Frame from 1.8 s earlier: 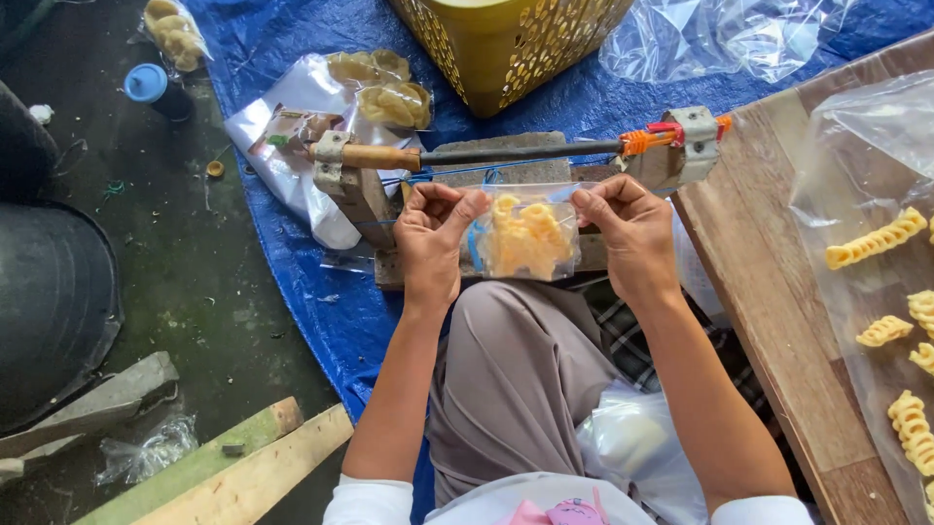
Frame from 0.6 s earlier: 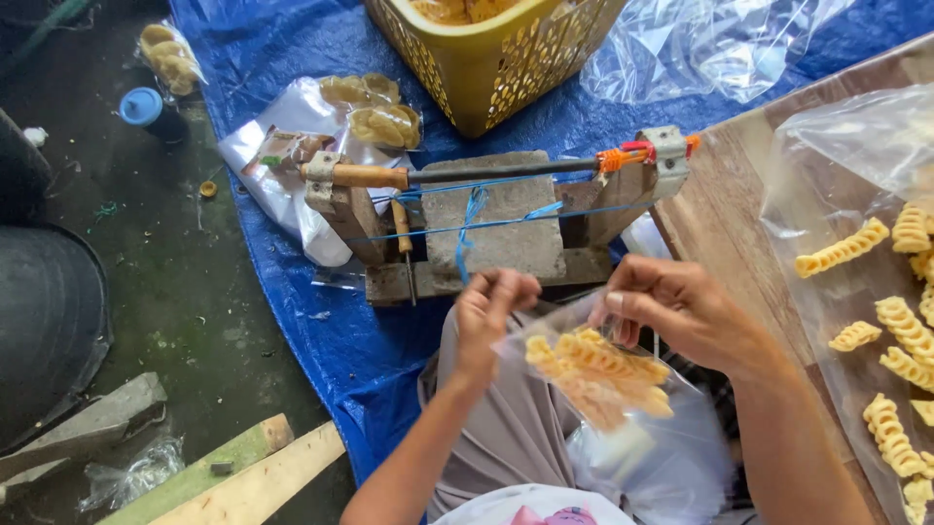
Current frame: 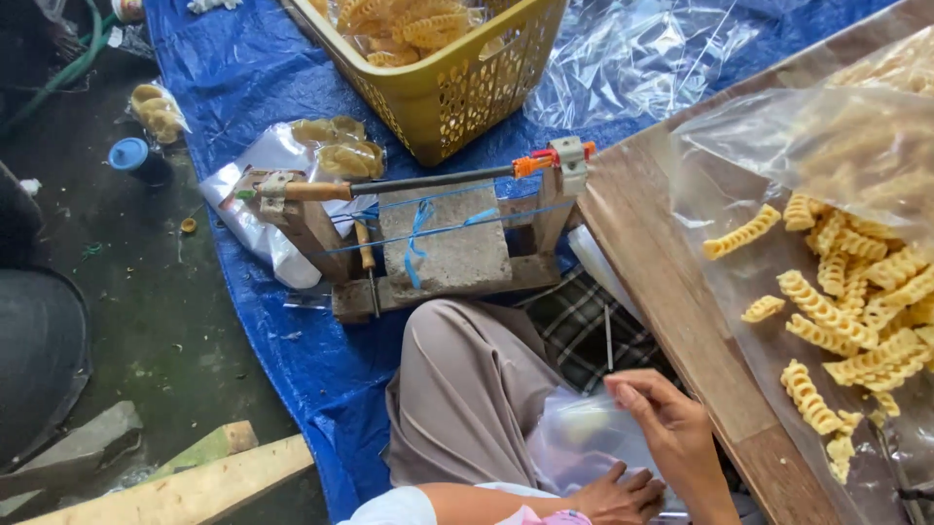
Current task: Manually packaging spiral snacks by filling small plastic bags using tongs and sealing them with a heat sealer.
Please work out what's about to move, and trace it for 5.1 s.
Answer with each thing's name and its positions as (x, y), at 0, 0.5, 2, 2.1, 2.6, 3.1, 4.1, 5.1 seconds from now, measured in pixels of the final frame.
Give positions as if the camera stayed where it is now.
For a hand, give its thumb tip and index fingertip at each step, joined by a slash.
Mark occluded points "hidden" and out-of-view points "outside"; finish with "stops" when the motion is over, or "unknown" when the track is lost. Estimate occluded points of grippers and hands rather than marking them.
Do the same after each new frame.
small clear plastic snack bag: hidden hidden (658, 368) (662, 371) (654, 362) (668, 346) (874, 381) (852, 353)
metal tongs with black handle: (908, 467) (908, 467) (908, 467) (908, 467) outside outside outside outside
left hand: (644, 512)/(657, 499) (677, 503)/(663, 499) (614, 375)/(617, 375) (619, 375)/(622, 377) (610, 370)/(612, 369) (621, 356)/(625, 356) (798, 369)/(817, 362) (795, 363)/(811, 357)
right hand: (624, 401)/(610, 395) (693, 478)/(677, 467) (845, 408)/outside (858, 409)/(931, 382) outside (925, 296)/(927, 315) outside outside

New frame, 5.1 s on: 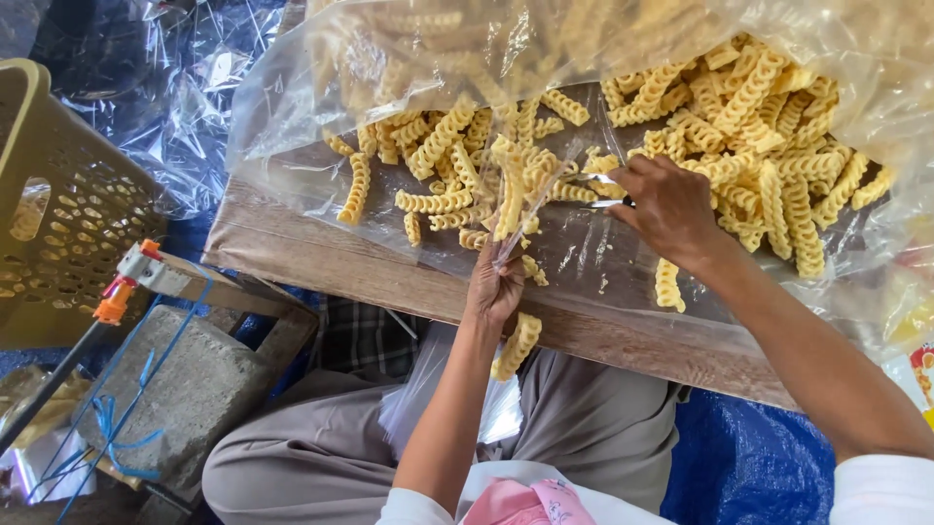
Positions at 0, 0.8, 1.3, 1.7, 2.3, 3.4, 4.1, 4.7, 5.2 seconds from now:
small clear plastic snack bag: (518, 197) (468, 262) (381, 304) (399, 280) (393, 276) (394, 256) (427, 231) (414, 237) (477, 243)
metal tongs with black handle: (613, 190) (683, 225) (480, 339) (565, 257) (564, 177) (553, 144) (576, 105) (591, 204) (541, 196)
left hand: (494, 238)/(504, 221) (436, 273)/(453, 269) (358, 329)/(379, 302) (367, 308)/(384, 284) (359, 297)/(392, 268) (357, 285)/(379, 274) (388, 269)/(432, 232) (385, 281)/(413, 259) (426, 283)/(454, 259)
right hand: (618, 205)/(618, 177) (689, 286)/(669, 243) (494, 329)/(493, 331) (596, 276)/(576, 227) (576, 208)/(568, 146) (580, 140)/(566, 107) (615, 127)/(605, 60) (619, 204)/(618, 168) (637, 184)/(580, 132)

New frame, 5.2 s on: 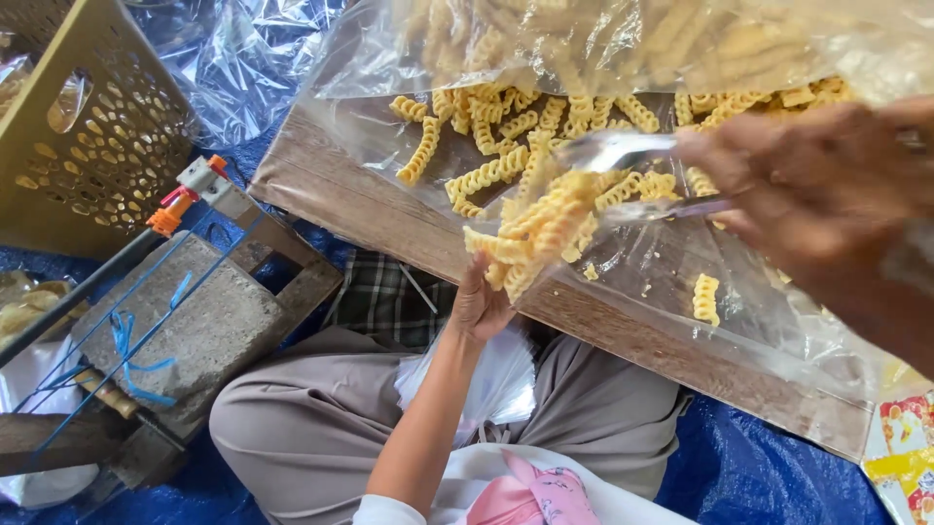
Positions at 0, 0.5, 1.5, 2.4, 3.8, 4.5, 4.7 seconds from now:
small clear plastic snack bag: (537, 226) (550, 221) (393, 290) (183, 340) (169, 347) hidden hidden
metal tongs with black handle: (664, 178) (673, 242) (683, 247) stops
left hand: (481, 255)/(509, 238) (496, 241)/(513, 209) (346, 283)/(360, 244) (116, 347)/(103, 328) (85, 347)/(84, 368) (538, 417)/(540, 400) (531, 415)/(537, 397)
right hand: (747, 187)/(712, 125) (657, 238)/(685, 186) (396, 237)/(412, 240) (208, 287)/(193, 266) (186, 283)/(195, 286) (377, 389)/(364, 379) (474, 380)/(464, 372)

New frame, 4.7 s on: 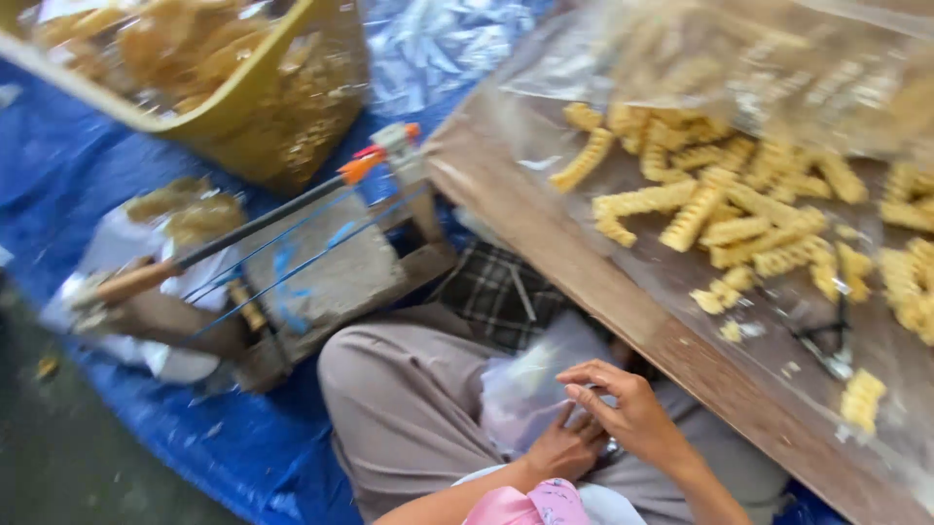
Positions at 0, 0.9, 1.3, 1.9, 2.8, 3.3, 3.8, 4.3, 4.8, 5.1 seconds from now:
small clear plastic snack bag: hidden (694, 365) (626, 316) (569, 308) (652, 269) (711, 267) (696, 262) (667, 258) (636, 285) (636, 283)
metal tongs with black handle: (817, 321) (817, 321) (809, 289) (809, 314) (925, 213) (913, 246) (921, 261) (873, 231) (897, 287) (859, 287)
left hand: (596, 447)/(606, 430) (627, 384)/(622, 386) (581, 327)/(584, 323) (542, 329)/(550, 331) (640, 288)/(649, 287) (680, 280)/(691, 279) (665, 274)/(684, 261) (629, 271)/(637, 254) (585, 289)/(593, 273) (587, 289)/(594, 273)
right hand: (572, 394)/(561, 384) (764, 380)/(759, 378) (785, 307)/(846, 277) (832, 316)/(800, 334) outside/(902, 261) (931, 300)/outside (933, 292)/outside (909, 245)/(928, 214) outside/(926, 321) (888, 308)/(894, 286)

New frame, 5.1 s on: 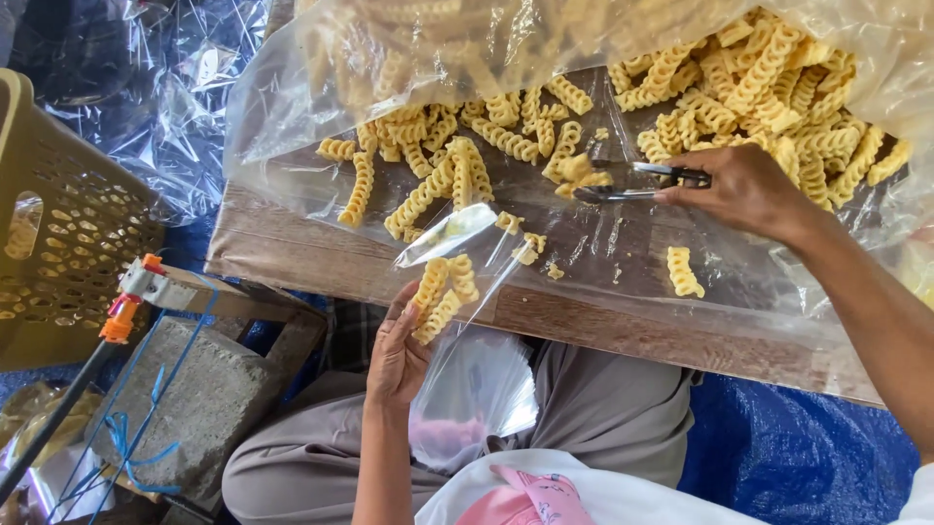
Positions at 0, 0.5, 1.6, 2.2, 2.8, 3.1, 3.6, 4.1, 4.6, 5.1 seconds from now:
small clear plastic snack bag: (457, 277) (437, 277) (500, 278) (426, 264) (490, 265) (451, 266) (451, 266) (485, 240) (489, 224) (483, 338)
metal tongs with black handle: (642, 181) (667, 223) (648, 247) (560, 149) (609, 231) (647, 171) (622, 133) (632, 155) (561, 226) (561, 226)
left hand: (410, 310)/(417, 287) (404, 314)/(411, 289) (443, 294)/(468, 270) (382, 290)/(415, 271) (429, 284)/(455, 266) (411, 288)/(448, 262) (415, 289)/(442, 269) (440, 272)/(472, 246) (363, 288)/(447, 230) (469, 391)/(467, 308)
right hand: (666, 191)/(669, 164) (675, 248)/(676, 193) (689, 269)/(664, 187) (582, 157)/(587, 134) (676, 244)/(644, 176) (686, 187)/(679, 134) (674, 133)/(676, 98) (697, 190)/(690, 107) (578, 171)/(559, 167) (494, 254)/(490, 246)

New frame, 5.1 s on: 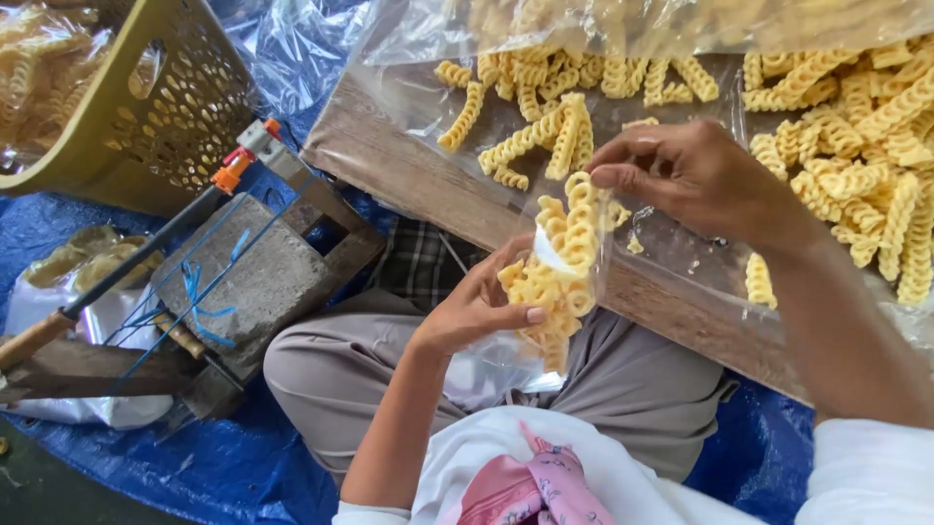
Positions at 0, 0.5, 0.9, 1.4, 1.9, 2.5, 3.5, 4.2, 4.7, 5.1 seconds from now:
small clear plastic snack bag: (562, 270) (572, 379) (566, 363) (518, 300) (510, 285) (487, 270) (317, 317) (138, 293) (167, 292) (168, 286)
left hand: (535, 318)/(543, 242) (537, 425)/(563, 388) (505, 367)/(532, 351) (401, 343)/(473, 295) (448, 341)/(440, 269) (374, 306)/(453, 250) (200, 278)/(218, 276) (93, 327)/(77, 329) (85, 290)/(88, 322) (84, 288)/(88, 320)
right hand: (606, 184)/(596, 179) (606, 322)/(595, 326) (624, 324)/(604, 319) (628, 300)/(615, 284) (746, 227)/(770, 184) (644, 263)/(587, 252) (330, 208)/(343, 225) (178, 254)/(182, 251) (175, 221)/(185, 223) (176, 217)/(182, 216)

